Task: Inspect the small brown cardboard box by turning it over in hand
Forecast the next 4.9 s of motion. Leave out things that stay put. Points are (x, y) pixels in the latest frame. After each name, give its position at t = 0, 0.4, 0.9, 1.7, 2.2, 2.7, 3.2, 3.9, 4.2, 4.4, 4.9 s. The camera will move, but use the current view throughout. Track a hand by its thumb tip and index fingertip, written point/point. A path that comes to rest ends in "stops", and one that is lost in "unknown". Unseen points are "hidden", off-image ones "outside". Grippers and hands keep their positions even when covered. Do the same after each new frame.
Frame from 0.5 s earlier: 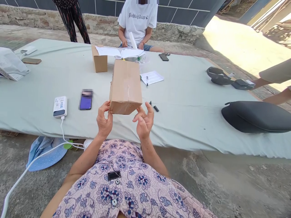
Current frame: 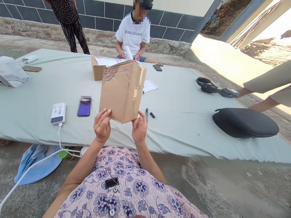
small taped brown cardboard box: (122, 91) (125, 94) (129, 93) (124, 96) (128, 120) (124, 117) (125, 118) (125, 116) (127, 110) (128, 111) (129, 105)
left hand: (106, 119)/(111, 120) (113, 122)/(112, 114) (110, 119)/(111, 110) (113, 122)/(113, 114) (108, 127)/(113, 110) (116, 123)/(112, 107) (115, 118)/(113, 104) (122, 124)/(113, 111) (133, 127)/(120, 106) (128, 116)/(121, 102) (119, 101)/(119, 96)
right hand: (140, 117)/(137, 111) (136, 117)/(137, 114) (132, 119)/(135, 117) (138, 121)/(141, 116) (144, 125)/(145, 111) (139, 116)/(134, 105) (136, 117)/(133, 104) (134, 111)/(134, 106) (134, 110)/(136, 105) (137, 107)/(137, 104) (141, 106)/(136, 102)

